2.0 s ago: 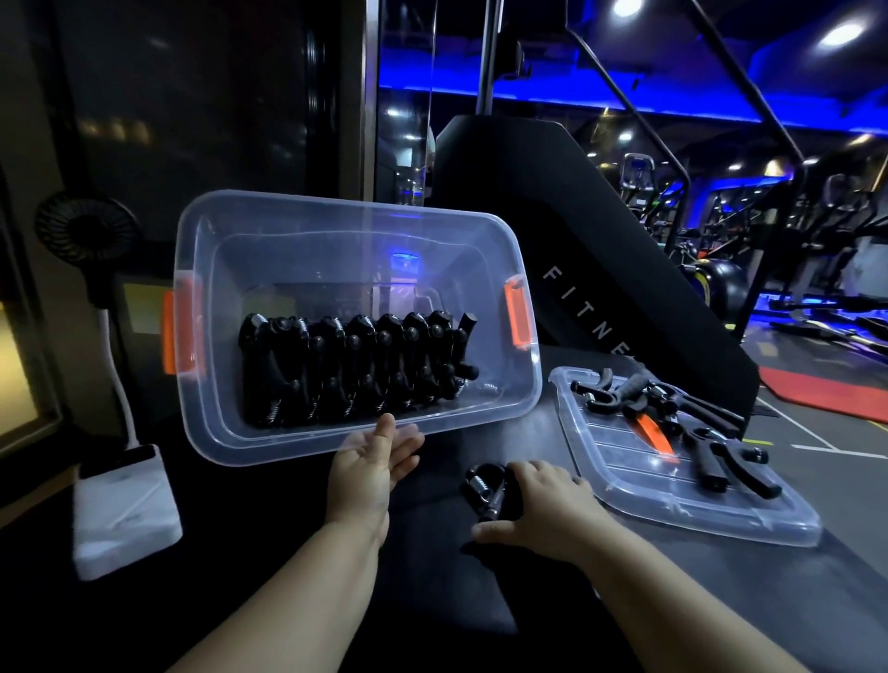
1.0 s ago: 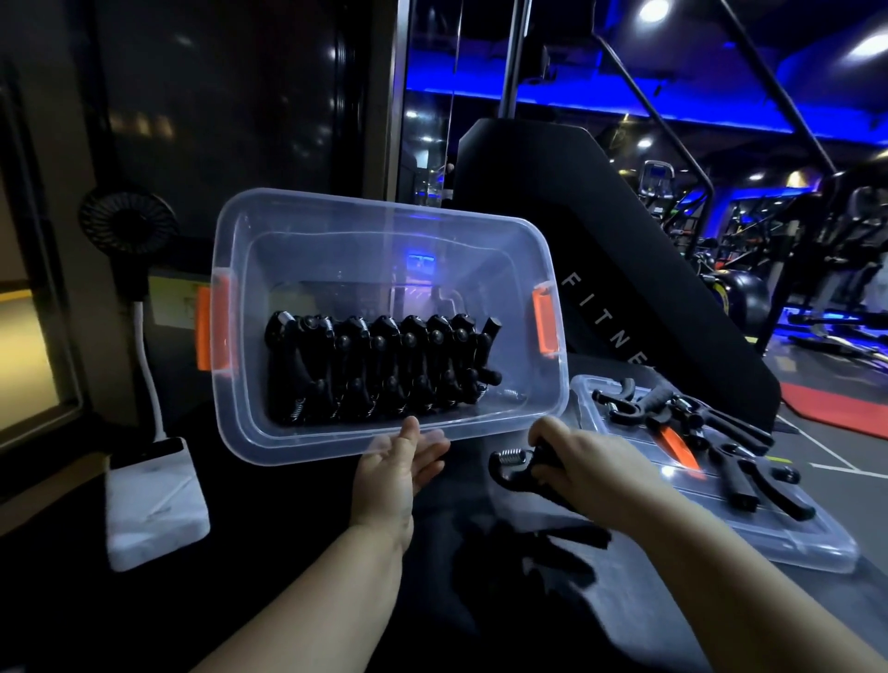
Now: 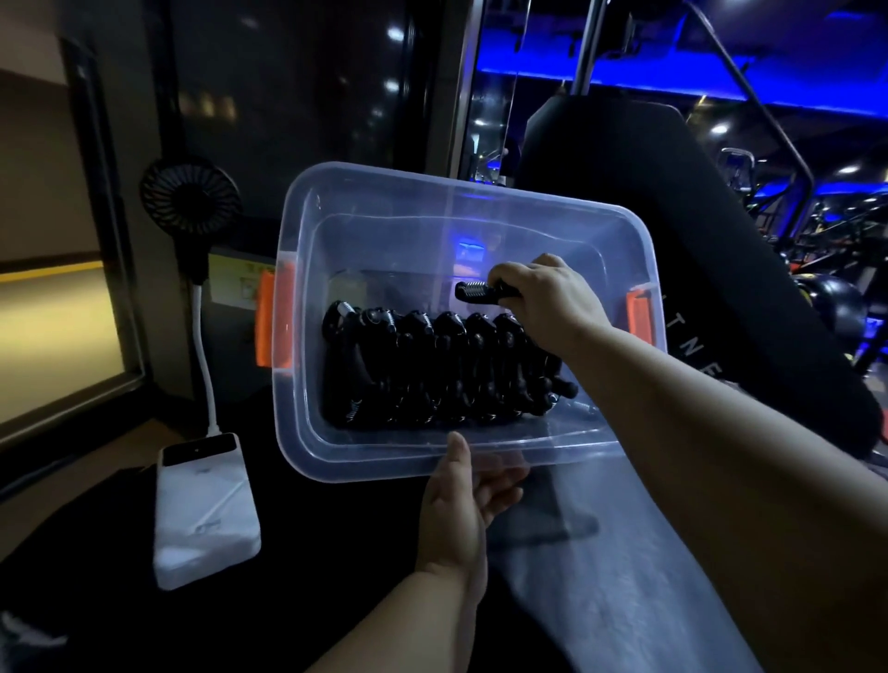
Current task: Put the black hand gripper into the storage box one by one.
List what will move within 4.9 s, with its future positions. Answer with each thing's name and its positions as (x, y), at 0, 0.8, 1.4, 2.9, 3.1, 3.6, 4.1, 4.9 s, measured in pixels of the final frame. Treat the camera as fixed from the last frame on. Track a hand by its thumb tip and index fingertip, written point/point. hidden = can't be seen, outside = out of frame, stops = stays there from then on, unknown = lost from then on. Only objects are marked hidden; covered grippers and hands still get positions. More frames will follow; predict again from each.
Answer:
clear plastic storage box with orange latches: (465, 327) (463, 322) (460, 325) (478, 326) (482, 322) (499, 319) (499, 319) (487, 320)
black hand gripper: hidden hidden hidden (611, 410) (611, 410) (606, 409) (614, 403) (657, 402)
left hand: (459, 435)/(502, 446) (472, 436)/(444, 465) (471, 430)/(445, 453) (451, 410)/(445, 441) (467, 413)/(443, 448) (491, 428)/(452, 450) (491, 426)/(455, 449) (496, 428)/(446, 440)
right hand: (497, 297)/(492, 285) (487, 310)/(479, 286) (657, 325)/(644, 316) (608, 411)/(595, 396) (600, 411)/(586, 395) (603, 411)/(595, 405) (603, 427)/(613, 422) (661, 387)/(673, 399)

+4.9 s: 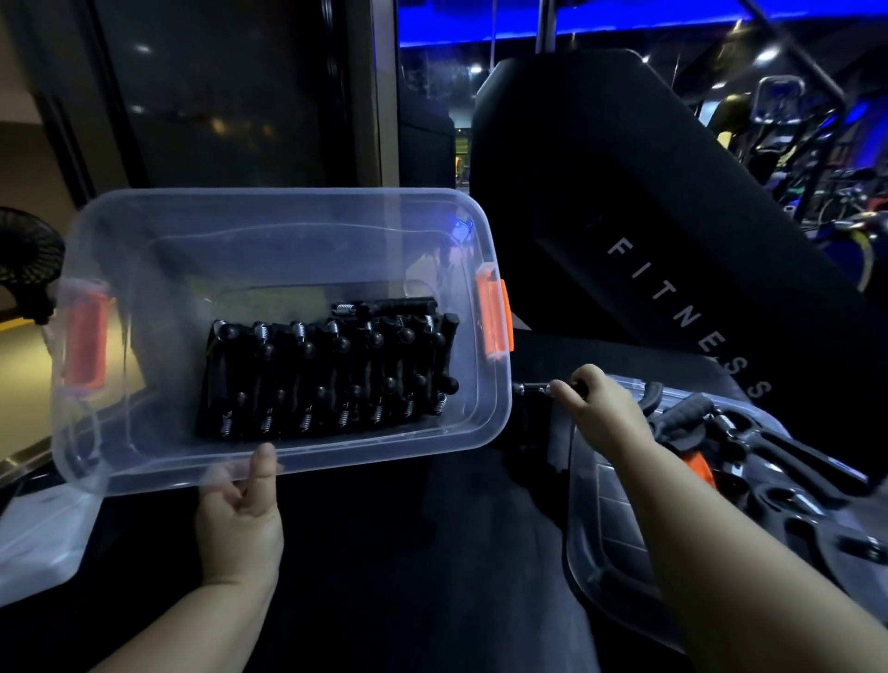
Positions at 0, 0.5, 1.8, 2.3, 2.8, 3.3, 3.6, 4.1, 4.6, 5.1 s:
clear plastic storage box with orange latches: (289, 336) (281, 338) (281, 336) (275, 336) (273, 332) (271, 332) (273, 332) (277, 332) (267, 333) (275, 336)
black hand gripper: (548, 397) (566, 418) (482, 478) (444, 496) (340, 387) (365, 392) (397, 404) (389, 410) (300, 334) (243, 303)
left hand: (262, 454)/(263, 461) (257, 455)/(268, 462) (271, 442)/(286, 481) (273, 445)/(285, 478) (272, 445)/(283, 476) (271, 448)/(279, 474) (273, 446)/(279, 475) (276, 449)/(283, 476) (249, 450)/(273, 469) (275, 452)/(283, 470)
right hand: (553, 380)/(572, 391) (604, 364)/(605, 393) (468, 403)/(509, 430) (453, 409)/(469, 434) (389, 333)/(417, 360) (408, 363)/(412, 367) (410, 409)/(442, 371) (414, 392)/(440, 414) (312, 329)/(326, 327) (259, 302)/(270, 289)

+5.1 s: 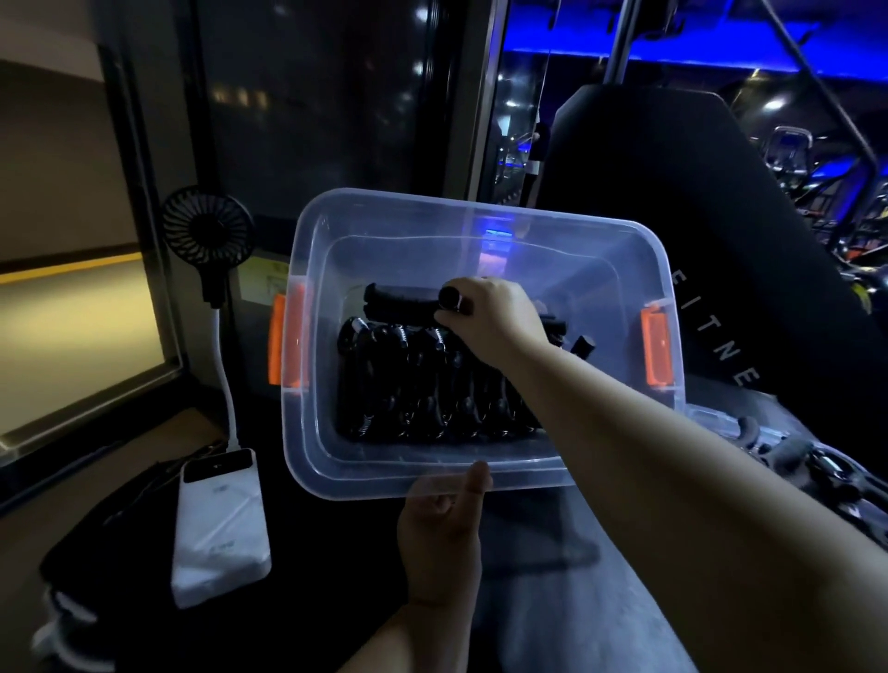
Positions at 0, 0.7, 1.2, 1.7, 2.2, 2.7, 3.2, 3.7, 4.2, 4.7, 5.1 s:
black hand gripper: (423, 308) (402, 310) stops
black hand gripper: outside outside outside outside outside outside outside (810, 550) (821, 540) (827, 510) (803, 493)
right hand: (440, 308)/(443, 296) (418, 311)/(424, 302) (420, 315)/(430, 303) (551, 329)/(544, 341) (683, 410)/(673, 418) (795, 522)/(803, 511) (856, 570)/(865, 562) (851, 548)/(863, 545) (831, 552)/outside (842, 528)/outside (816, 517)/(813, 529)

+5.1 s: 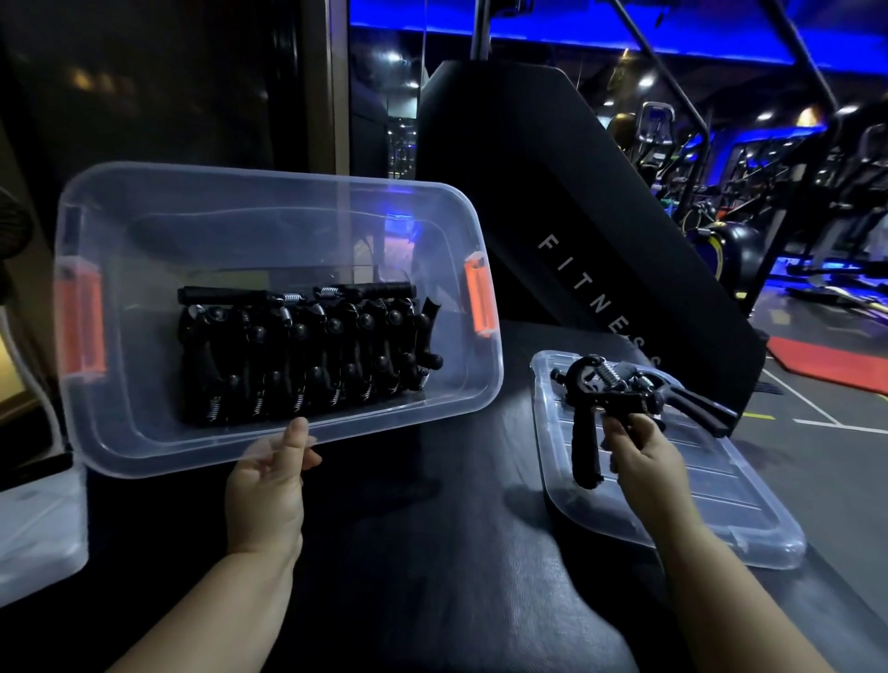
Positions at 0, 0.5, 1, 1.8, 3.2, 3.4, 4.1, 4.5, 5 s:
black hand gripper: (605, 405) (569, 355) (416, 303) (368, 276) (358, 274) (355, 274) (361, 278) stops
right hand: (605, 421)/(603, 431) (572, 382)/(566, 381) (429, 326)/(418, 299) (368, 285)/(363, 266) (366, 264)/(366, 256) (376, 266)/(375, 260) (489, 329)/(485, 332) (569, 393)/(570, 388) (558, 405)/(572, 388)

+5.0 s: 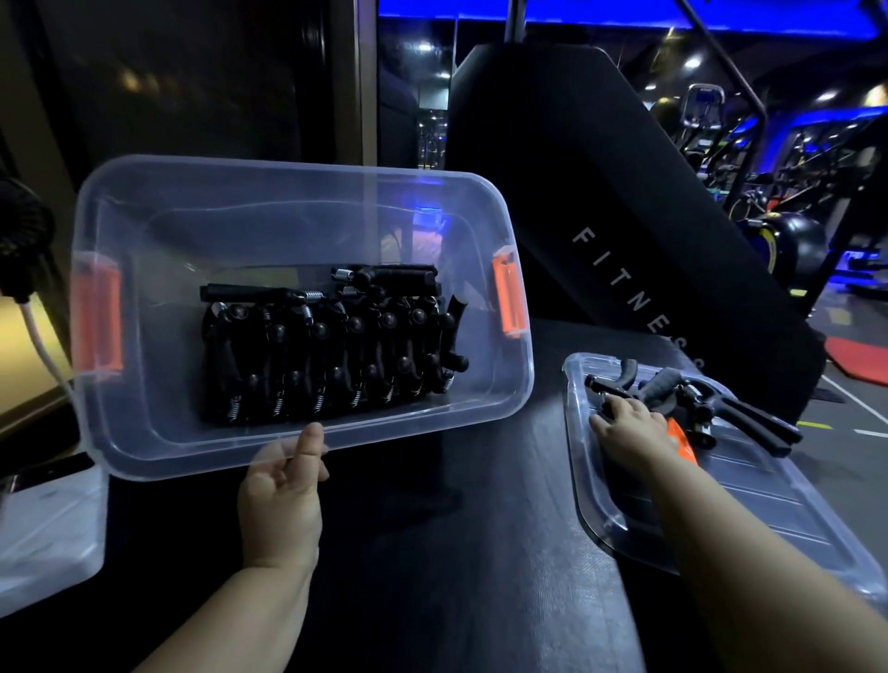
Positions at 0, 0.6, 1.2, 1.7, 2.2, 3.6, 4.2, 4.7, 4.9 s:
black hand gripper: (627, 394) (633, 420) (628, 444) (613, 464) (607, 465) (522, 335) (303, 279) (240, 278) (242, 281)
left hand: (307, 432)/(318, 450) (310, 425)/(319, 452) (308, 426)/(320, 452) (307, 426)/(318, 449) (306, 429)/(318, 452) (310, 429)/(324, 456) (308, 433)/(320, 450) (246, 441)/(322, 452) (232, 431)/(311, 452)
right hand: (593, 414)/(609, 395) (601, 427)/(638, 408) (610, 441)/(648, 489) (575, 498)/(609, 442) (594, 505)/(594, 449) (540, 345)/(559, 329) (326, 289)/(334, 269) (261, 276)/(267, 261) (263, 278)/(273, 270)

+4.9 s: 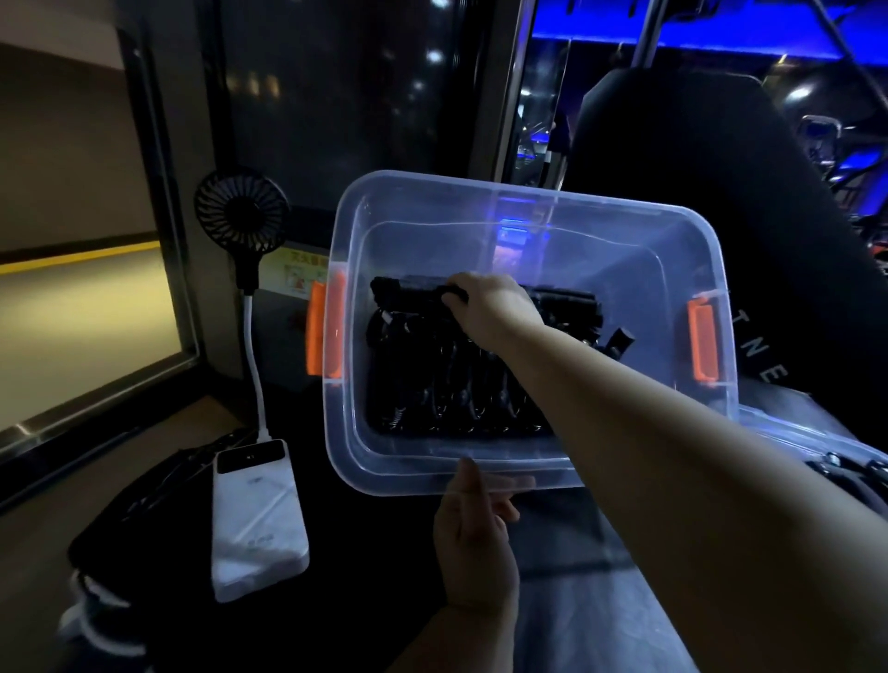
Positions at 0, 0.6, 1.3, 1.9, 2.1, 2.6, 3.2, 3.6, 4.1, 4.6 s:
clear plastic storage box with orange latches: (524, 336) (526, 342) (527, 347) (529, 353) (522, 353) (516, 352) stops
black hand gripper: outside outside outside outside outside outside outside outside (842, 518) (813, 532)
left hand: (460, 452)/(523, 484) (476, 451)/(486, 484) (473, 463)/(469, 494) (490, 472)/(467, 486) (484, 466)/(465, 488) (465, 461)/(469, 488) (466, 456)/(476, 492) (471, 459)/(480, 493) (471, 462)/(469, 483) (471, 462)/(468, 485)
right hand: (448, 293)/(450, 285) (456, 292)/(457, 270) (634, 373)/(630, 389) (780, 475)/(783, 461) (814, 503)/(828, 483) (848, 502)/outside (844, 488)/outside (823, 500)/(864, 494) (779, 525)/(796, 518) (750, 561)/(765, 520)

